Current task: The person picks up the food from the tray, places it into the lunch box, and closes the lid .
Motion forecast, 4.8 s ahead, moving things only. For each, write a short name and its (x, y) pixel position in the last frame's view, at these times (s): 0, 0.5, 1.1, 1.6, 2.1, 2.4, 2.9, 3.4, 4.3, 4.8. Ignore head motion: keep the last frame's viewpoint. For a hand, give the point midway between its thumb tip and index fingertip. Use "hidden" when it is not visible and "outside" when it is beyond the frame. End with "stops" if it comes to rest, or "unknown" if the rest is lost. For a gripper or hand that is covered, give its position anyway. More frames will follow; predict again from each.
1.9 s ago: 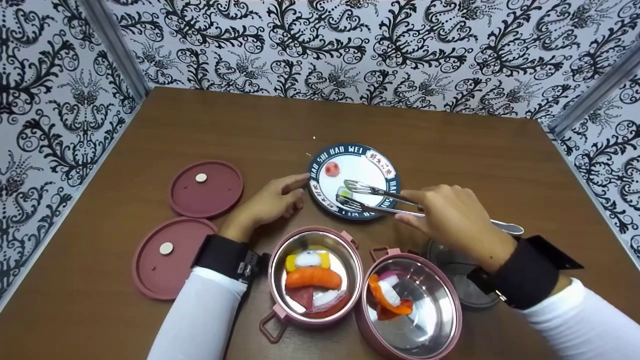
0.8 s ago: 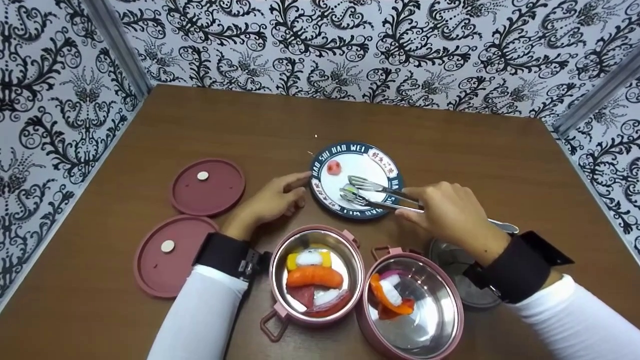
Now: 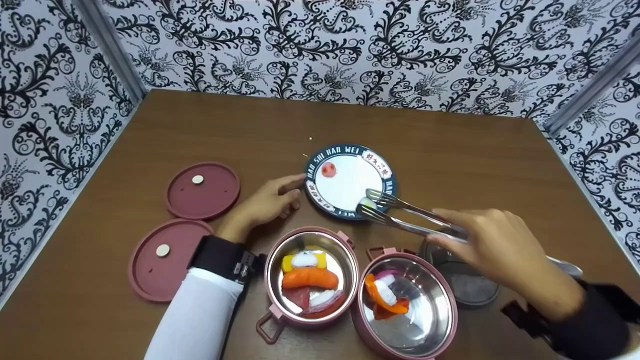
metal tongs with white handles: (445, 230) (491, 273) (503, 288) (457, 229) (408, 193) (391, 184) (384, 180) (396, 189) (485, 289) (499, 337)
green and black toy sushi piece: (367, 204) (408, 230) (404, 282) stops
small pink toy food piece: (328, 170) (328, 170) (328, 170) (328, 170) (328, 170) (328, 170) (331, 166) (341, 170) (391, 248) (393, 333)
right hand: (433, 228) (488, 276) (493, 289) (447, 229) (400, 198) (384, 187) (376, 181) (388, 192) (486, 294) (497, 338)

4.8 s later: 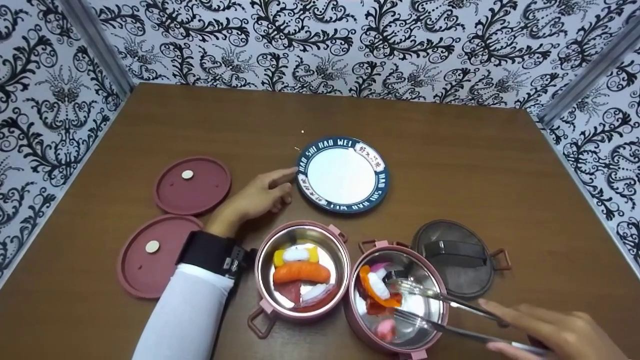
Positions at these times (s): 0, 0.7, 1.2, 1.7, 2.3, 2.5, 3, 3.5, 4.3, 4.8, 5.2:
metal tongs with white handles: (490, 328) (517, 227) (513, 209) (505, 221) stops
pink inner lid with white valve: (192, 186) (192, 186) (192, 186) (192, 186) (192, 186) (192, 186) (192, 186) (200, 174) (258, 160) (389, 190) (411, 241)
deep pink steel-lined lunch box bowl: (397, 299) (397, 299) (397, 299) (397, 299) (397, 299) (397, 299) (397, 299) (399, 293) (400, 272) (399, 254) (391, 291)
left hand: (297, 180) (297, 180) (297, 180) (297, 180) (297, 180) (298, 181) (250, 168) (226, 196) (263, 190) (381, 238) (406, 287)
right hand: (488, 329) (513, 222) (511, 204) (501, 197) (400, 249) (406, 259) (421, 240) (409, 254) (407, 246) (413, 221) (411, 200)

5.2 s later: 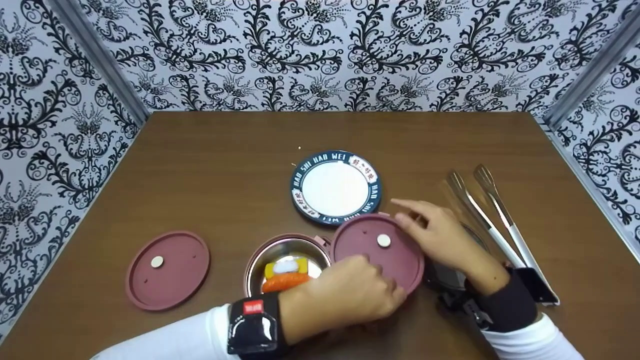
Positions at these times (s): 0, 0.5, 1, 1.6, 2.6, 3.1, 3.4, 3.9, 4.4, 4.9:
pink inner lid with white valve: (379, 252) (378, 253) (368, 260) (355, 251) (351, 254) (341, 256) stops
pink inner lid with white valve: (168, 270) (168, 270) (168, 270) (168, 270) (168, 270) (168, 270) (168, 270) (167, 271) (170, 272) (173, 252)
left hand: (387, 297) (382, 294) (361, 254) (360, 251) (363, 249) (347, 230) (254, 201) (162, 245) (154, 250) (170, 217)
right hand: (396, 211) (392, 221) (370, 234) (365, 243) (368, 234) (359, 254) (358, 253) (362, 245) (367, 242) (367, 239)

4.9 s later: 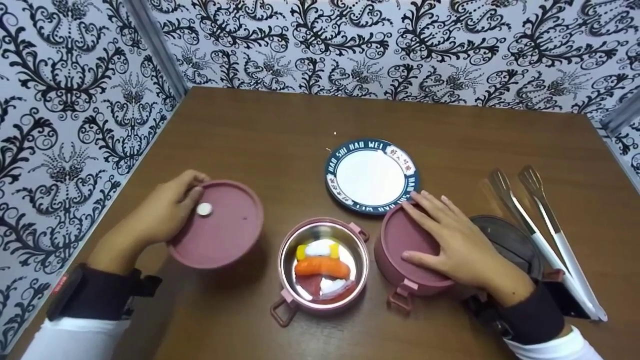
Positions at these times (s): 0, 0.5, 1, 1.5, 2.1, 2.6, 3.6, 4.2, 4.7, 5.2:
pink inner lid with white valve: (215, 224) (309, 247) (317, 257) (318, 264) (314, 266) (314, 268) (312, 275) (314, 272) (319, 272) (318, 259)
pink steel-lined lunch box bowl with latches: (323, 265) (323, 265) (323, 265) (323, 265) (323, 265) (323, 265) (299, 314) (308, 320) (312, 320) (274, 270)
left hand: (210, 190) (304, 206) (319, 216) (329, 223) (333, 222) (335, 222) (349, 236) (306, 237) (303, 234) (354, 267)
right hand: (404, 231) (362, 251) (335, 287) (330, 271) (322, 262) unknown

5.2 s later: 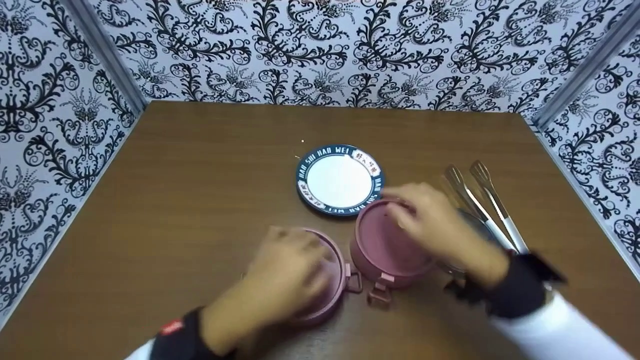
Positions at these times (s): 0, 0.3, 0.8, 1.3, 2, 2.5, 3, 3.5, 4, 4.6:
pink inner lid with white valve: (394, 239) (394, 239) (398, 238) (404, 231) (365, 204) (310, 245) (300, 256) (300, 258) (337, 241) (350, 233)
deep pink steel-lined lunch box bowl: (390, 278) (399, 279) (403, 278) (413, 273) (362, 250) (310, 296) (300, 310) (300, 311) (334, 290) (348, 282)
pink steel-lined lunch box bowl with latches: (318, 316) (318, 316) (318, 316) (318, 316) (318, 316) (318, 316) (318, 316) (298, 322) (330, 303) (344, 293)
left hand: (332, 266) (378, 286) (392, 304) (398, 295) (316, 248) (255, 272) (246, 283) (246, 283) (279, 267) (293, 245)
right hand: (383, 206) (392, 198) (390, 211) (394, 205) (385, 187) (344, 223) (336, 237) (337, 237) (367, 222) (400, 226)

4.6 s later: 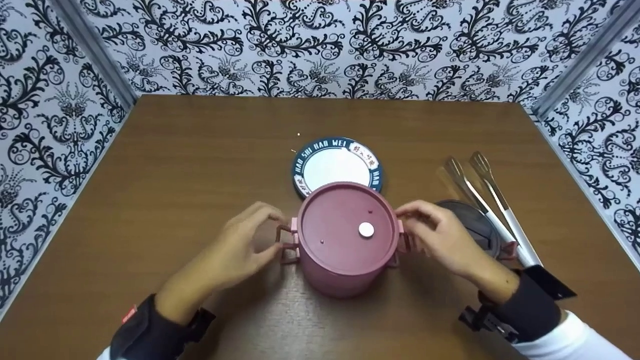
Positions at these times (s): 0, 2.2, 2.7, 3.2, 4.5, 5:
pink steel-lined lunch box bowl with latches: (342, 290) (342, 286) (341, 286) (339, 287) (328, 290) (328, 290)
dark transparent lid with handle: (470, 227) (470, 227) (470, 227) (470, 227) (424, 181) (337, 223)
left hand: (290, 242) (320, 203) unknown

